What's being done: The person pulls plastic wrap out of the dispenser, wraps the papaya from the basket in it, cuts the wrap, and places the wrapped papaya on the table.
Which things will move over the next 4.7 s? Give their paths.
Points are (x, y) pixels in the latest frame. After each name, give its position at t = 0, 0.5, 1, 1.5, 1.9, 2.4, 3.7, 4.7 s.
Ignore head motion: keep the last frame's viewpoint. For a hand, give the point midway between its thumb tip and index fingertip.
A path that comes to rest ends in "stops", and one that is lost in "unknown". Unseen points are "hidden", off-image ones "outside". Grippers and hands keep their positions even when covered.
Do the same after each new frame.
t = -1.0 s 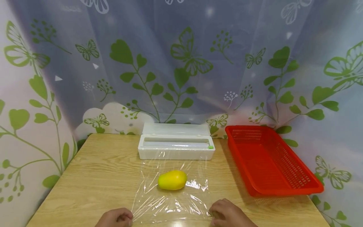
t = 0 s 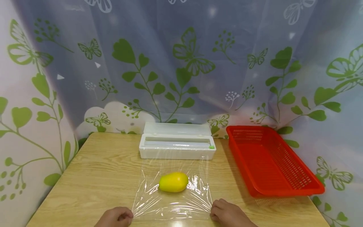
yellow papaya: (174, 182) (174, 182) (174, 182) (173, 179) (173, 178) (173, 177) (174, 171) (173, 169)
clear plastic wrap sheet: (174, 190) (174, 185) (175, 179) (175, 175) (175, 172) (176, 172) (176, 169) (175, 168)
left hand: (136, 214) (137, 207) (138, 192) (140, 176) (142, 167) (144, 160) stops
right hand: (212, 211) (214, 200) (215, 186) (214, 174) (213, 169) (212, 164) (208, 162) (206, 161)

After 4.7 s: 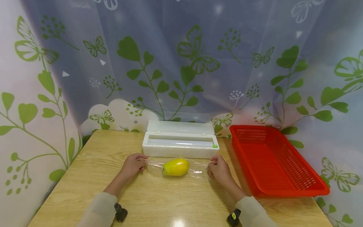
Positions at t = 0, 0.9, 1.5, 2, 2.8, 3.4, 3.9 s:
left hand: (149, 158) (148, 159) (145, 158) (168, 166) (175, 166) (175, 163) (175, 160)
right hand: (209, 160) (208, 159) (209, 158) (191, 167) (184, 168) (183, 164) (184, 160)

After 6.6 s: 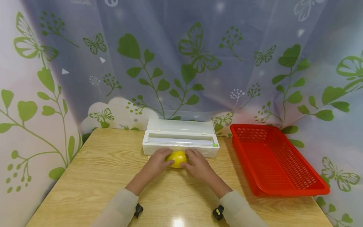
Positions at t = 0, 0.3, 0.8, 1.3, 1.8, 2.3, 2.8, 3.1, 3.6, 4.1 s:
left hand: (175, 154) (177, 154) (184, 150) (202, 142) (213, 140) (217, 142) (217, 143) (216, 143) (214, 144) (200, 142)
right hand: (183, 155) (187, 153) (199, 148) (210, 141) stops

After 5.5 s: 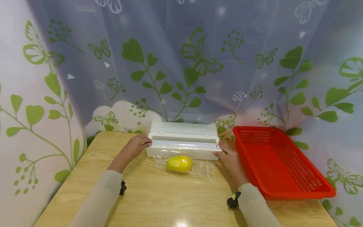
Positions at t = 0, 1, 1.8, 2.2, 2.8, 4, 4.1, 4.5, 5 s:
yellow papaya: (180, 164) (180, 164) (180, 164) (180, 165) (179, 170) stops
clear plastic wrap sheet: (183, 164) (183, 164) (183, 163) (183, 164) (183, 170) (181, 174) stops
left hand: (154, 143) (159, 144) (160, 146) (160, 148) (160, 156) (155, 170) (156, 170) (160, 164) (161, 165)
right hand: (215, 145) (214, 145) (212, 148) (212, 152) (211, 163) (209, 173) (208, 172) (205, 167) (203, 170)

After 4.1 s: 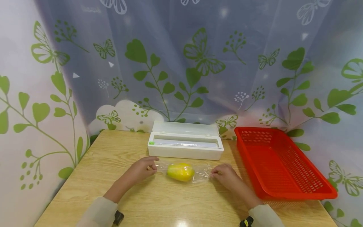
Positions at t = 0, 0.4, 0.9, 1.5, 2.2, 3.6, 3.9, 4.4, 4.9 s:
left hand: (157, 169) (161, 163) (163, 164) (164, 167) (164, 168) (163, 169) (165, 166) (178, 169) (178, 166)
right hand: (210, 172) (206, 167) (205, 170) (204, 171) (202, 172) (200, 172) (199, 170) (189, 155) (187, 158)

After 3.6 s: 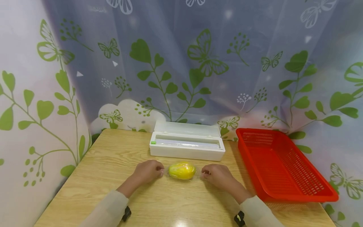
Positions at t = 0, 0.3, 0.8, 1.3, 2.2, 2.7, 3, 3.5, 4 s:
yellow papaya: (182, 172) (182, 171) (184, 170) (185, 170) (188, 173) stops
clear plastic wrap sheet: (183, 172) (183, 171) (185, 170) (186, 172) (189, 176) stops
left hand: (165, 168) (166, 166) (179, 169) (179, 166) (187, 165) stops
right hand: (201, 172) (201, 171) (191, 155) (188, 158) (192, 165) (195, 168) (197, 184) (193, 190) (192, 191)

